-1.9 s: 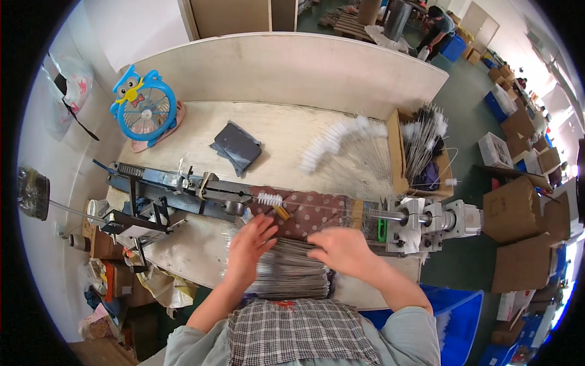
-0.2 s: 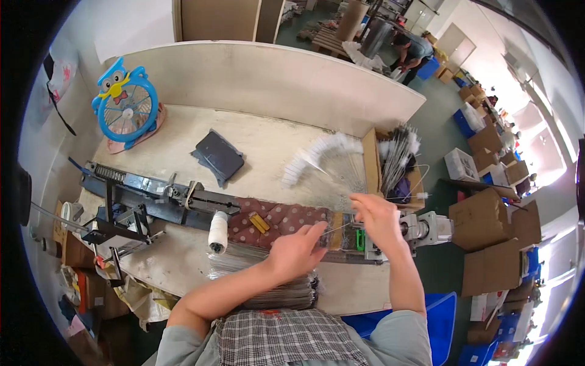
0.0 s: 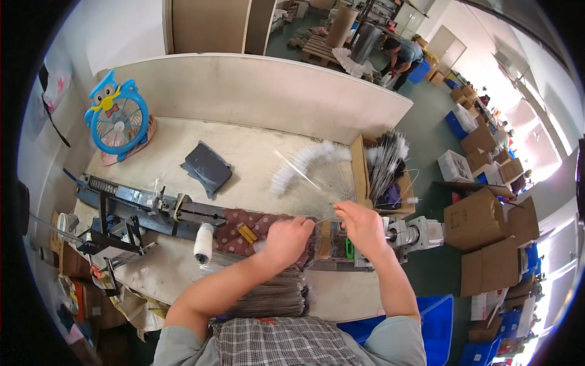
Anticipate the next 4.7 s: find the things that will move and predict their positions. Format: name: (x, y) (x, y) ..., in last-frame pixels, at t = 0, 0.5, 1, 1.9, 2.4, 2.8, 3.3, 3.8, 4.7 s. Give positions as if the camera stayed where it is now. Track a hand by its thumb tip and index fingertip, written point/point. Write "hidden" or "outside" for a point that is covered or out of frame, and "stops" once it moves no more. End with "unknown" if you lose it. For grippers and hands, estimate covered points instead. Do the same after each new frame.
small yellow bristle clip: (247, 233) (247, 233) (248, 237) (251, 243) (248, 250) (253, 249) (266, 239) (290, 230) (250, 226)
white-wrapped clamp lever: (204, 243) (204, 243) (234, 249) (227, 249) (227, 249) (227, 249) (227, 249) (227, 249) hidden
wire brush stem: (306, 178) (280, 230) (277, 229) (274, 226) stops
tuft of white bristles: hidden hidden hidden hidden hidden hidden hidden (276, 227) (242, 222)
left hand: (306, 232)/(310, 224) (252, 268)/(252, 262) (238, 246)/(228, 256) (152, 249)/(160, 252) (121, 283)/(114, 283) (155, 244)/(166, 247) (166, 253)/(169, 253) (273, 233)/(279, 234) (236, 223)/(252, 231)
right hand: (340, 214)/(338, 205) (260, 232)/(261, 228) (233, 225)/(236, 221) (253, 248)/(258, 240) (255, 252)/(256, 244) (261, 250)/(260, 241) (282, 238)/(276, 228) (298, 233)/(295, 224) (253, 221)/(254, 221)

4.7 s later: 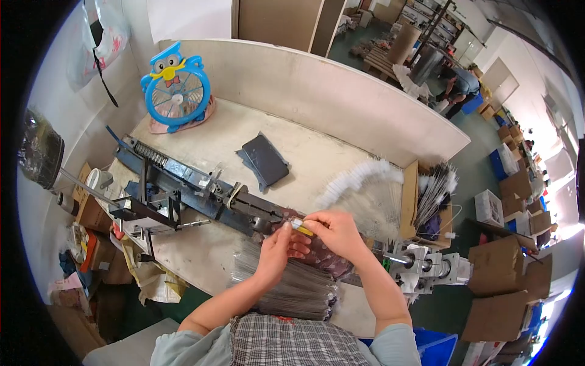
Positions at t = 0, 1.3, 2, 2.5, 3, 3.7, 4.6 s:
small yellow bristle clip: (304, 230) (300, 221) (297, 221) (298, 222) (299, 221) (300, 226) (292, 236)
black dispenser crank handle: (146, 258) (146, 258) (146, 258) (146, 258) (146, 258) (146, 258) (120, 236)
tuft of white bristles: (296, 223) (295, 223) (297, 224) (298, 225) (299, 225) (302, 229) (312, 230)
left hand: (290, 223)/(302, 234) (292, 228)/(298, 226) (294, 228)/(296, 226) (283, 225)/(293, 223) (295, 227)/(296, 223) (264, 223)/(292, 224) (114, 234)/(122, 237)
right hand: (308, 225)/(308, 225) (306, 233)/(304, 221) (308, 237)/(310, 224) (299, 233)/(302, 219) (310, 236)/(313, 225) (321, 242)/(322, 236) (331, 285)/(331, 284)

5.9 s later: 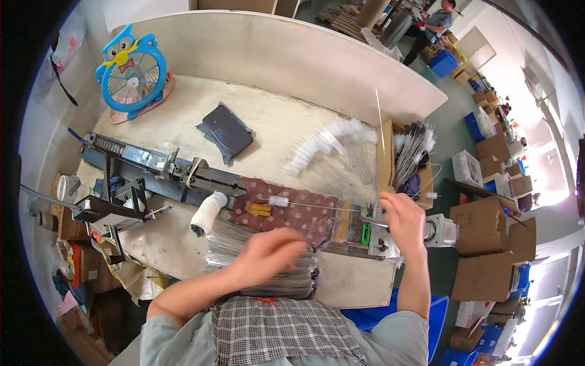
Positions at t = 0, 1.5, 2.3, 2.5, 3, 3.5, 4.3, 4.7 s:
small yellow bristle clip: (260, 210) (260, 210) (266, 222) (262, 220) (292, 194) (301, 218) (268, 199) (268, 198)
white-wrapped clamp lever: (207, 214) (249, 223) (239, 221) stops
wire brush stem: (382, 137) (319, 206) (300, 205) stops
left hand: (298, 241)/(299, 242) (252, 217)/(237, 227) (167, 211)/(174, 217) (151, 215)/(159, 220) (239, 227)/(243, 227) (275, 204)/(280, 204) (245, 193)/(267, 196) (243, 196)/(262, 192)
right hand: (388, 203)/(387, 194) (256, 194)/(258, 192) (268, 226)/(274, 220) (265, 223)/(269, 215) (304, 198)/(305, 188) (311, 220)/(310, 208) (272, 196)/(271, 196) (265, 202)/(272, 184)

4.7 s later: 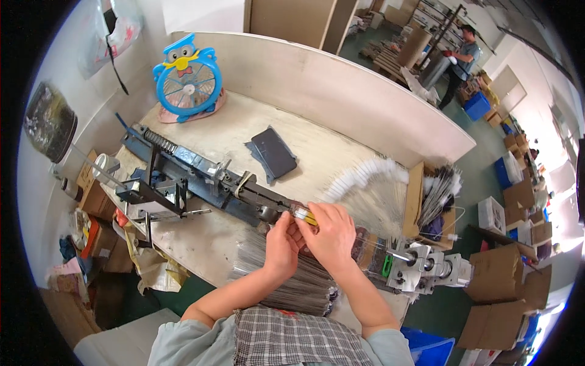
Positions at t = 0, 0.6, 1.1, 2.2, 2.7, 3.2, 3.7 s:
tuft of white bristles: (301, 213) (303, 213) (304, 217) (304, 220) (305, 218) (306, 219) (335, 220)
left hand: (283, 213)/(300, 212) (297, 218)/(302, 215) (296, 220)/(300, 215) (296, 217)/(301, 214) (299, 218)/(302, 214) (270, 212)/(297, 213) (276, 228)/(285, 224)
right hand: (302, 221)/(312, 206) (314, 227)/(313, 216) (312, 229)/(313, 216) (309, 226)/(310, 212) (312, 226)/(315, 216) (323, 233)/(326, 224) (336, 242)/(339, 234)

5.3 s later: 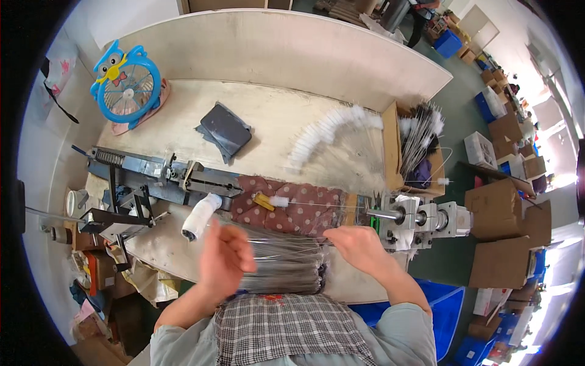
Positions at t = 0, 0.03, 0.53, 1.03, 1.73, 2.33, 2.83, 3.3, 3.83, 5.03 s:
small yellow bristle clip: (264, 201) (264, 201) (264, 201) (264, 201) (264, 201) (264, 201) (264, 201) (260, 204) (268, 220) (301, 205)
white-wrapped clamp lever: (200, 218) (200, 218) (200, 218) (200, 218) (200, 218) (204, 218) (248, 223) (239, 217) stops
wire brush stem: (320, 205) (320, 205) (314, 200) (310, 236) hidden hidden hidden hidden hidden hidden
wire brush stem: (288, 238) (288, 238) (313, 230) (341, 221) (301, 207) (313, 201) (319, 202) (302, 200) stops
left hand: (220, 221)/(242, 239) (233, 223)/(254, 243) (353, 211)/(355, 204) (326, 250)/(336, 238) (328, 206)/(336, 206) (210, 215)/(227, 223) (253, 214)/(247, 223) (255, 222)/(244, 223) (158, 222)/(165, 224) (279, 201)/(285, 201)
right hand: (337, 242)/(329, 236) (337, 241)/(329, 235) (340, 247)/(339, 242) (370, 222)/(361, 211) (361, 217)/(357, 207) (250, 193)/(252, 190) (260, 195)/(260, 190) (265, 209)/(263, 197) (274, 222)/(276, 215) (312, 206)/(311, 196)

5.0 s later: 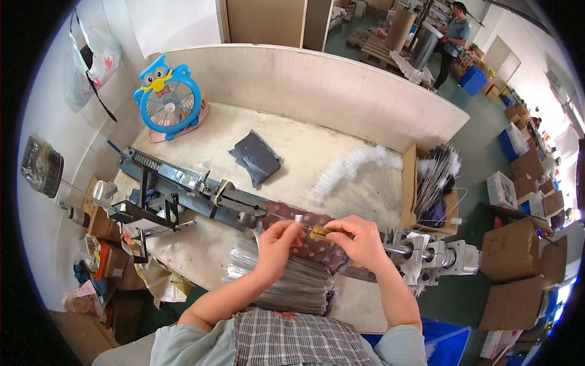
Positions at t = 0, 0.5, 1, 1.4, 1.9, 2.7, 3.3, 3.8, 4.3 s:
small yellow bristle clip: (319, 233) (294, 222) (287, 219) stops
tuft of white bristles: (299, 218) (286, 217) (283, 216) (284, 218) (282, 215) (284, 218) stops
left hand: (300, 227)/(305, 229) (282, 223)/(290, 227) (264, 216)/(280, 220) (283, 220)/(284, 223) (278, 222)/(287, 218) (265, 218)/(280, 219) (278, 221)/(283, 218) (280, 223)/(281, 222) (280, 219)/(284, 215)
right hand: (329, 235)/(329, 226) (296, 220)/(299, 215) (284, 225)/(289, 210) (298, 230)/(294, 218) (290, 230)/(286, 214) (283, 227)/(284, 211) (292, 227)/(289, 215) (295, 228)/(296, 215) (299, 230)/(302, 215)

